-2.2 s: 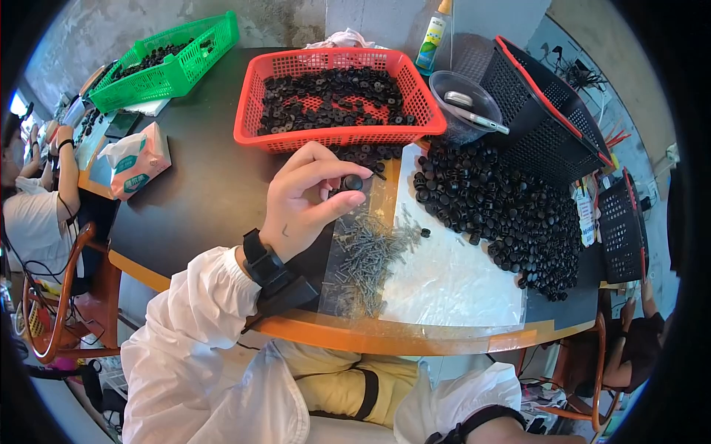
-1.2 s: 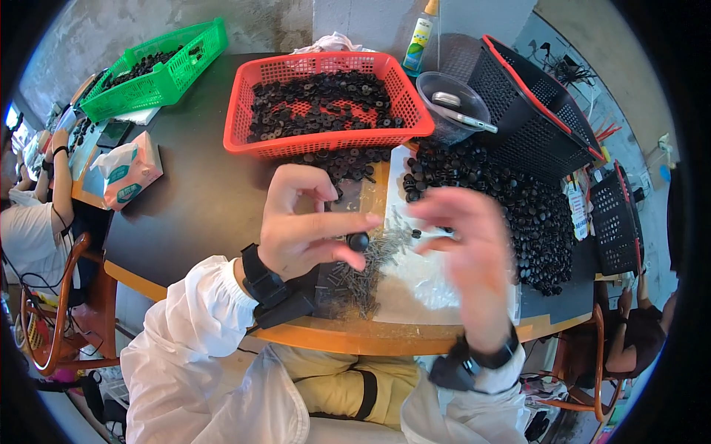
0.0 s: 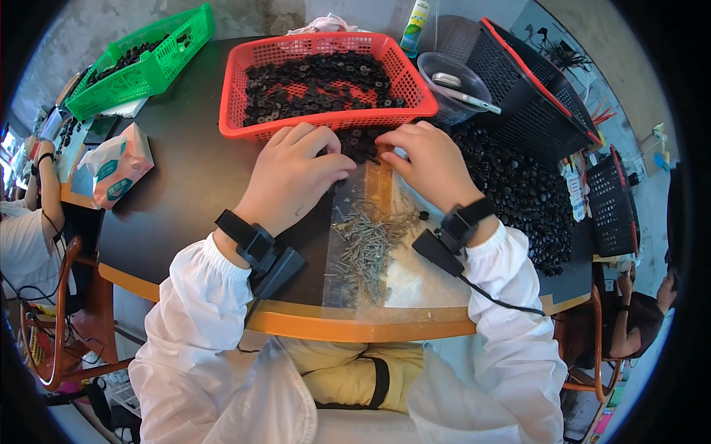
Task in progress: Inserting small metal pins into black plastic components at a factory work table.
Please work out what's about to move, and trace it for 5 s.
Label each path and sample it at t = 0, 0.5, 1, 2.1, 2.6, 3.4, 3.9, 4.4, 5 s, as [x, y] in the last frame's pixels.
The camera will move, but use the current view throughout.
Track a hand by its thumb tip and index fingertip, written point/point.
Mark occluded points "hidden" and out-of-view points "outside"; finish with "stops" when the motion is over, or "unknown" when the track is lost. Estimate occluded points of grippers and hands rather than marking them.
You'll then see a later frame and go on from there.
small black plastic component: hidden hidden [404, 183] [400, 179] [391, 187] [384, 197] [382, 200] [385, 204] [388, 208]
round black plastic cap: hidden hidden hidden [342, 177] [354, 178] [372, 197] [373, 198] [377, 204] [379, 207]
left hand: [339, 172]/[346, 166] [349, 211]/[364, 205] [362, 200]/[366, 189] [355, 192]/[362, 162] [353, 197]/[352, 169] [372, 212]/[367, 184] [373, 211]/[368, 187] [377, 212]/[373, 191] [378, 222]/[377, 193]
right hand: [390, 159]/[388, 145] [386, 158]/[384, 146] [408, 192]/[403, 170] [401, 195]/[402, 177] [394, 198]/[398, 176] [387, 212]/[389, 190] [385, 212]/[387, 193] [388, 220]/[387, 194] [389, 221]/[392, 189]

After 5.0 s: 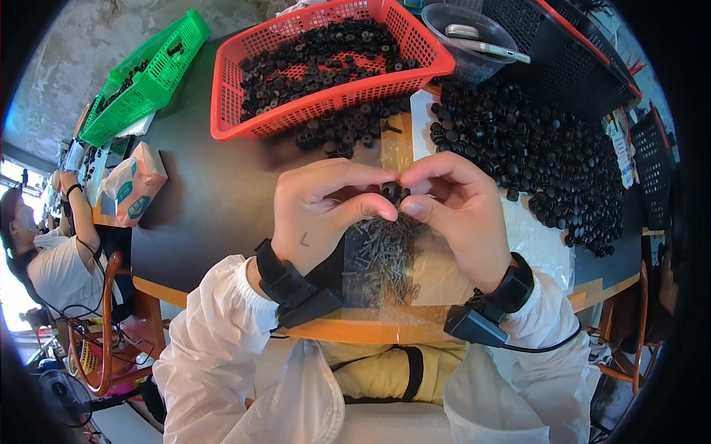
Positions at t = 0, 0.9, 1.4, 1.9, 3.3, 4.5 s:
small black plastic component: [401, 194] [396, 210] [401, 217] hidden hidden hidden
round black plastic cap: [390, 193] [393, 209] [396, 217] hidden hidden hidden
small black plastic component: hidden hidden hidden hidden [396, 168] [392, 189]
left hand: [392, 211]/[387, 177] [398, 246]/[403, 184] [396, 226]/[410, 199] [385, 199]/[390, 186] [355, 196]/[357, 185] [369, 192]/[375, 156]
right hand: [403, 209]/[403, 171] [402, 221]/[386, 160] [405, 226]/[424, 187] [462, 140]/[467, 112] [402, 181]/[398, 158] [399, 197]/[399, 178]

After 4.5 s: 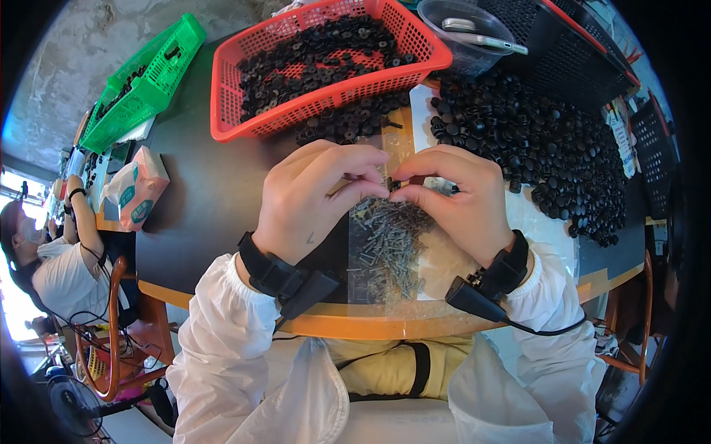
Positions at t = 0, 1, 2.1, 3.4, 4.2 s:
small black plastic component: [396, 184] [400, 173] [398, 179] [399, 190] [400, 199]
round black plastic cap: hidden [372, 173] [383, 181] [386, 189] [391, 199]
left hand: [373, 188]/[378, 152] [370, 188]/[362, 159] [390, 205]/[376, 166] [394, 211]/[383, 170] [393, 221]/[394, 177]
right hand: [403, 193]/[402, 173] [400, 184]/[404, 164] [403, 190]/[402, 172] [402, 205]/[397, 174] [399, 206]/[379, 177]

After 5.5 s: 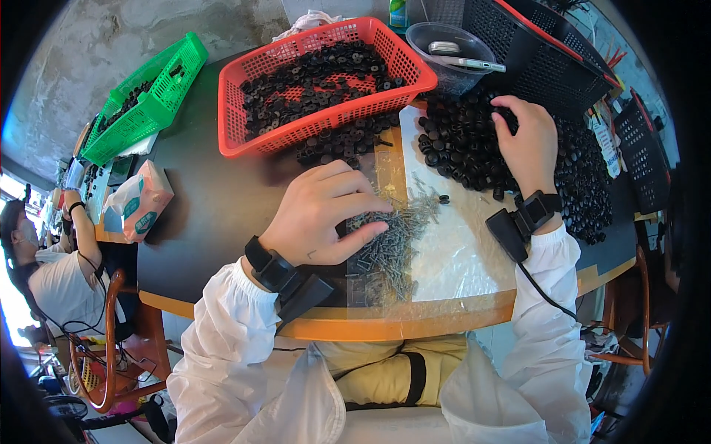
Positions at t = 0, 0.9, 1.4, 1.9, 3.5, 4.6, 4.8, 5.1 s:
small black plastic component: hidden hidden hidden [381, 148] [387, 177] [384, 175] stops
left hand: [376, 226]/[383, 207] [374, 224]/[377, 215] [374, 203]/[374, 192] [359, 182]/[364, 168] [357, 185]/[362, 173] [364, 189]/[372, 160] [364, 191]/[365, 159] [368, 195]/[364, 163]
right hand: [494, 114]/[498, 101] [382, 156]/[378, 140] [369, 161]/[368, 144] [390, 158]/[389, 141] [395, 185]/[383, 168] [388, 188]/[387, 172] stops

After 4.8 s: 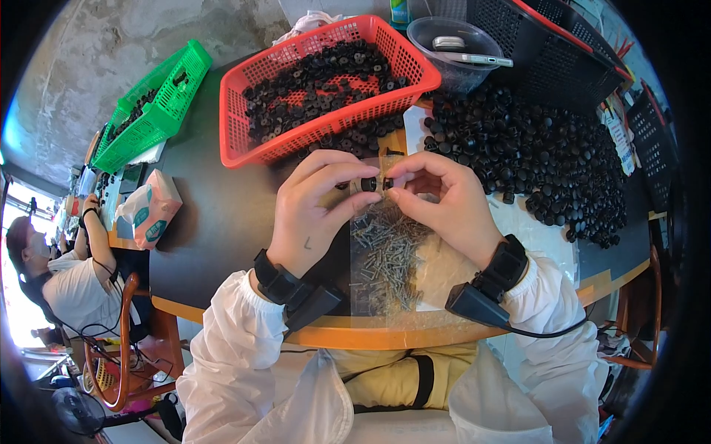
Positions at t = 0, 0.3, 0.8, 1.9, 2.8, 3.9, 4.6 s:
small black plastic component: [388, 183] [386, 186] [387, 186] [384, 191] [388, 216] [470, 124] hidden
round black plastic cap: [369, 184] [374, 187] [373, 186] [375, 192] [382, 216] [467, 124] hidden
left hand: [369, 197]/[369, 165] [374, 202]/[369, 168] [371, 199]/[364, 171] [374, 202]/[364, 178] [381, 225]/[380, 197] [323, 160]/[330, 155] [327, 160]/[326, 155]
right hand: [392, 198]/[392, 179] [391, 199]/[390, 181] [393, 200]/[390, 181] [392, 203]/[382, 179] [388, 227]/[370, 212] [467, 135]/[467, 115] [503, 110]/[500, 88]

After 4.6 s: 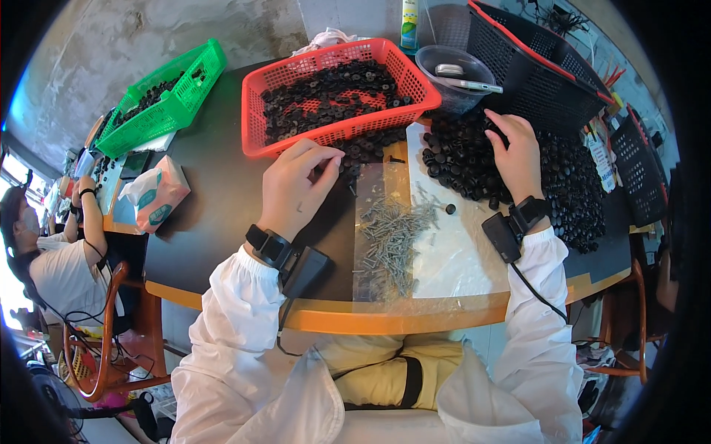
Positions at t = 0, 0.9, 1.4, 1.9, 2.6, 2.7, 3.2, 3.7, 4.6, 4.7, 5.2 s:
small black plastic component: hidden hidden hidden [391, 155] [399, 183] [399, 183] [399, 182] [399, 183] [402, 182] [403, 183] [399, 203]
left hand: [337, 163]/[337, 158] [349, 179]/[351, 162] [348, 186]/[357, 179] [367, 207]/[373, 197] [371, 213]/[373, 204] [369, 211]/[371, 202] [369, 209]/[377, 196] [374, 223]/[375, 208] [395, 279]/[406, 274] [390, 263]/[403, 255] [373, 210]/[375, 197]
right hand: [492, 131]/[490, 112] [400, 162]/[391, 144] [380, 164]/[380, 149] [403, 163]/[392, 143] [408, 190]/[400, 175] [410, 187]/[403, 171] [406, 191]/[405, 174] [407, 193]/[407, 175] [410, 192]/[407, 173] [410, 192]/[410, 174] [402, 211]/[398, 196]

